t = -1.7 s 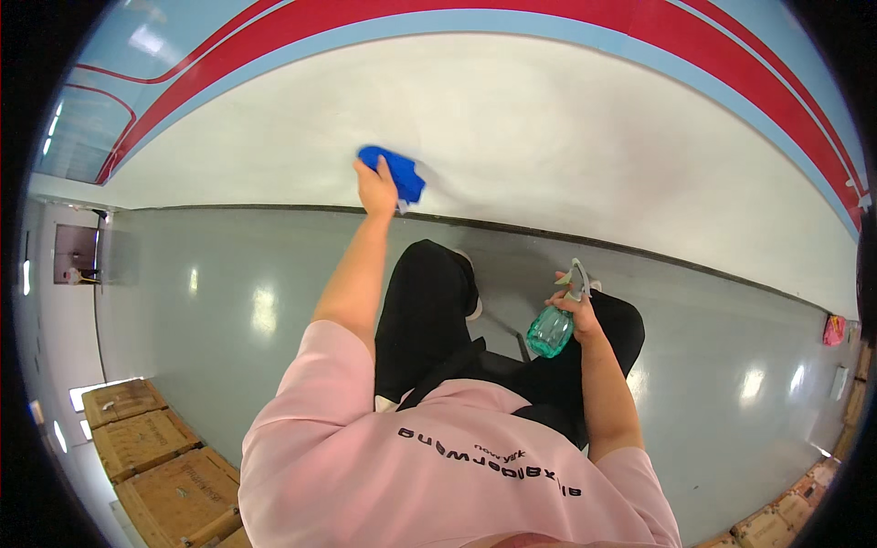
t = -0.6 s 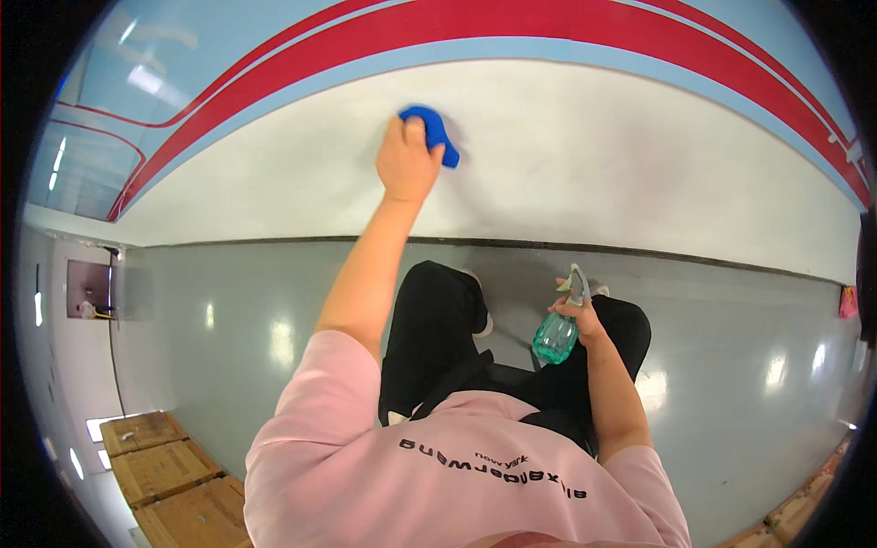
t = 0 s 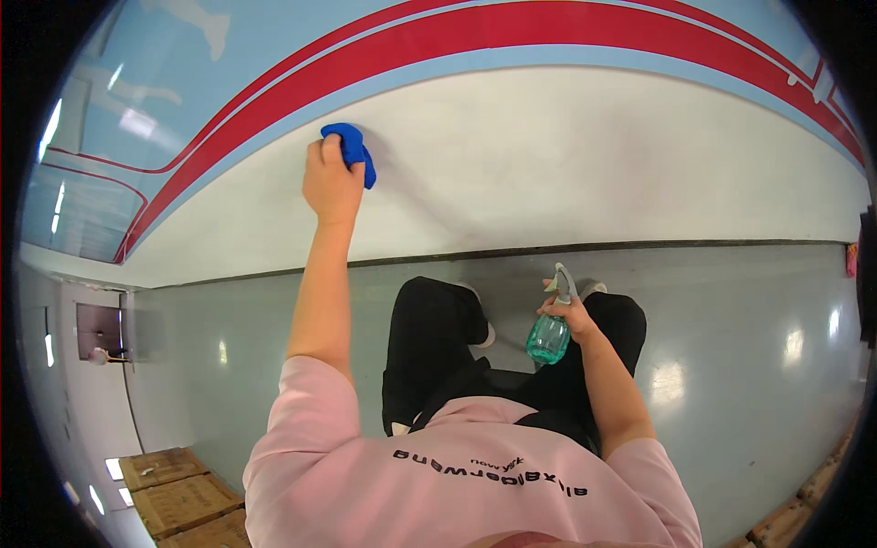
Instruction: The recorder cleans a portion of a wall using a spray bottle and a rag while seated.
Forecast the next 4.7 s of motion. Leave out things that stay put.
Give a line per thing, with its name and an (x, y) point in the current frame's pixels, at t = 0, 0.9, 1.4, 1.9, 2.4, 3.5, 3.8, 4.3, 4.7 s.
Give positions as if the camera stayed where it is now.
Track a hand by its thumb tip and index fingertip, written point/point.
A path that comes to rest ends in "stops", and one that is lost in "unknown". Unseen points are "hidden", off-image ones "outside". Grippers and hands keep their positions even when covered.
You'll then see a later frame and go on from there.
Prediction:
blue cleaning rag: (351, 149) (470, 170) (505, 138) (487, 107) (534, 183) (568, 162) (590, 108) (562, 188) (356, 20)
left hand: (358, 161)/(341, 140) (457, 186)/(461, 159) (480, 154)/(500, 133) (463, 124)/(487, 94) (538, 194)/(557, 176) (543, 178)/(565, 154) (566, 123)/(589, 86) (559, 191)/(584, 174) (322, 48)/outside

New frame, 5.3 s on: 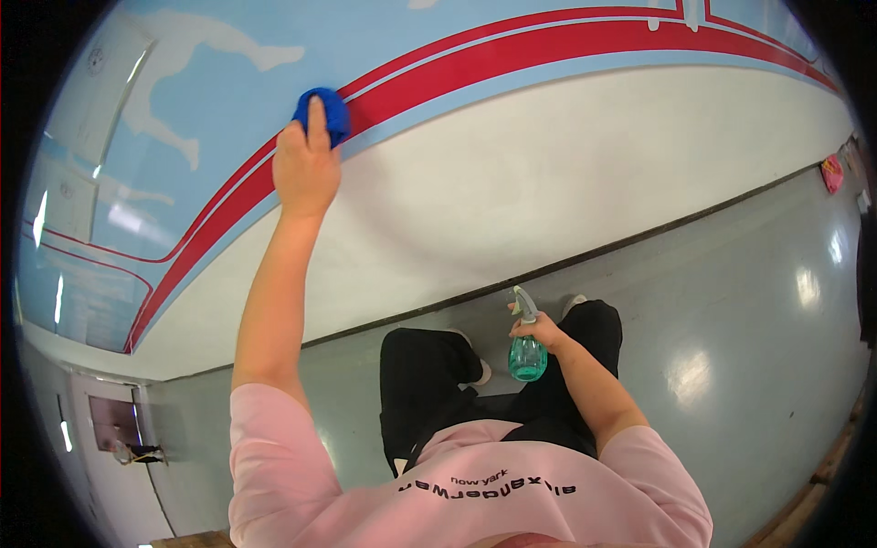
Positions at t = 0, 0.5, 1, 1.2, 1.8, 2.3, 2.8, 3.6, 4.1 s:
blue cleaning rag: (323, 118) (539, 53) (588, 67) (532, 59) (218, 241) (211, 280) (194, 140) (240, 107) (188, 255)
left hand: (325, 142)/(312, 99) (524, 66)/(546, 35) (592, 68)/(609, 52) (517, 71)/(546, 47) (220, 252)/(200, 230) (195, 262)/(189, 273) (192, 120)/(155, 123) (230, 127)/(228, 87) (191, 251)/(165, 248)

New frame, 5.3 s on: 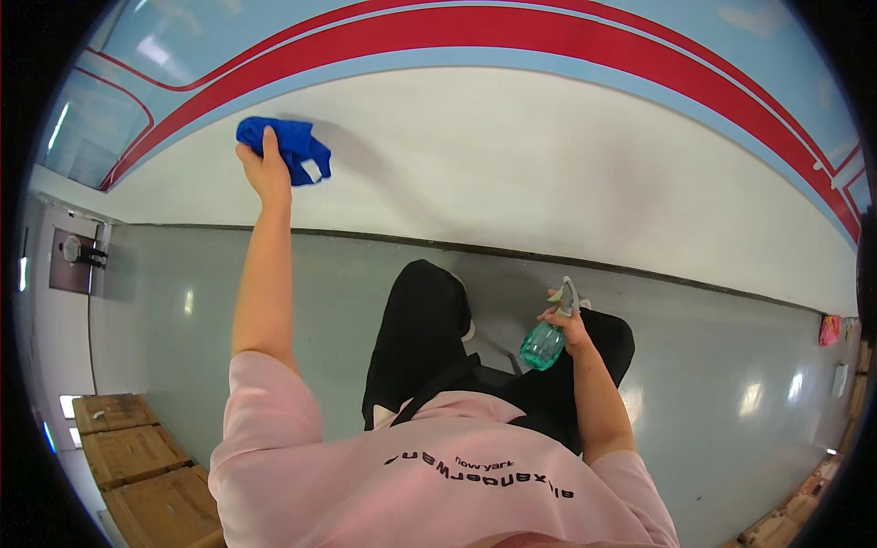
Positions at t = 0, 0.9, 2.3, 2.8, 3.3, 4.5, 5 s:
blue cleaning rag: (288, 148) (397, 153) (402, 180) (397, 169) (432, 217) (462, 229) (485, 216)
left hand: (272, 125)/(259, 133) (378, 134)/(357, 136) (389, 165)/(369, 164) (383, 145)/(368, 150) (420, 197)/(406, 194) (455, 219)/(450, 210) (467, 201)/(472, 197)

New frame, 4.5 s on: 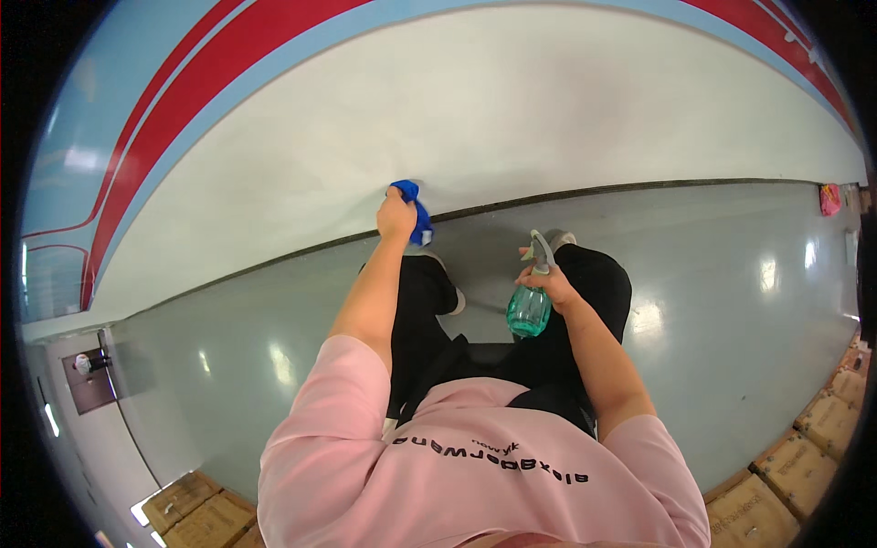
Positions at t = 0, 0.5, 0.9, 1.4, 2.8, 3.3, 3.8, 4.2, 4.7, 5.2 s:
blue cleaning rag: (412, 210) (430, 189) (439, 185) (433, 196) (421, 192) (474, 202) (504, 190) (475, 189) (490, 203) (517, 195)
left hand: (402, 202)/(394, 194) (405, 180)/(409, 174) (402, 172)/(413, 172) (400, 180)/(409, 182) (399, 174)/(405, 175) (458, 185)/(456, 190) (487, 173)/(490, 173) (456, 171)/(461, 174) (468, 188)/(470, 189) (500, 179)/(502, 180)

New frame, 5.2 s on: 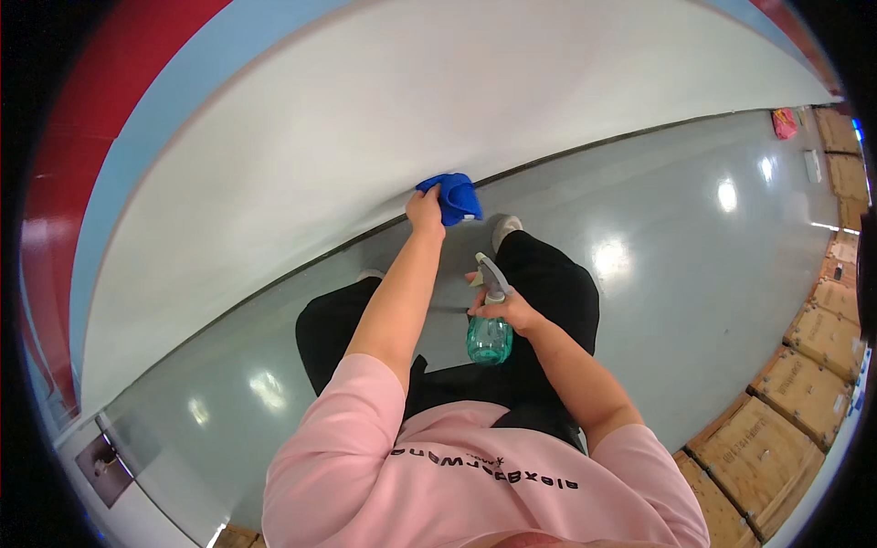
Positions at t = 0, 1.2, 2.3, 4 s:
blue cleaning rag: (452, 197) (383, 213) (349, 203) (374, 200)
left hand: (430, 184)/(433, 184) (353, 196)/(358, 200) (313, 185)/(320, 189) (330, 176)/(339, 185)

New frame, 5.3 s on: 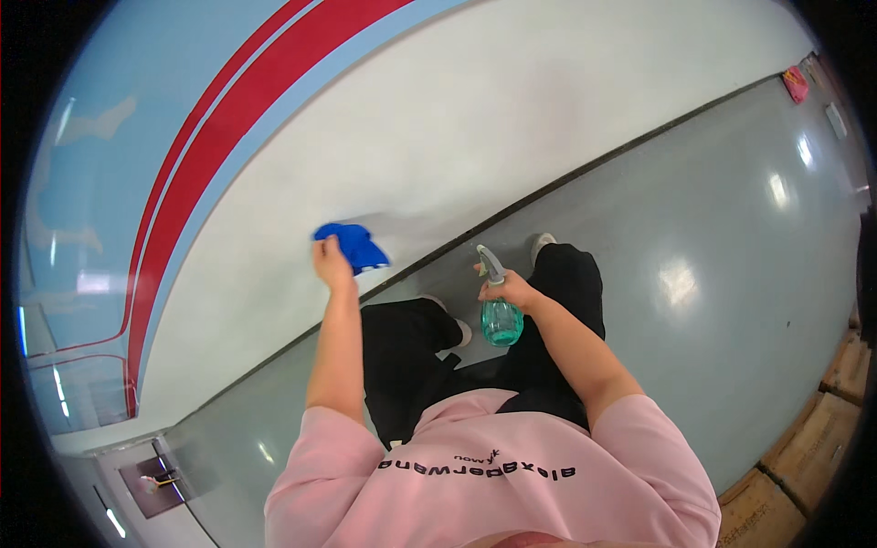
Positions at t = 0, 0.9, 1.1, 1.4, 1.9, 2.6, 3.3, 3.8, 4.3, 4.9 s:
blue cleaning rag: (354, 247) (471, 152) (475, 152) (418, 62) (437, 170) (308, 158) (309, 206) (441, 72) (546, 6) (548, 107)
left hand: (327, 235)/(329, 236) (472, 159)/(482, 139) (466, 164)/(478, 142) (402, 87)/(425, 51) (439, 183)/(451, 171) (289, 181)/(290, 146) (294, 206)/(302, 214) (433, 70)/(459, 48) (559, 31)/(599, 12) (548, 120)/(569, 110)

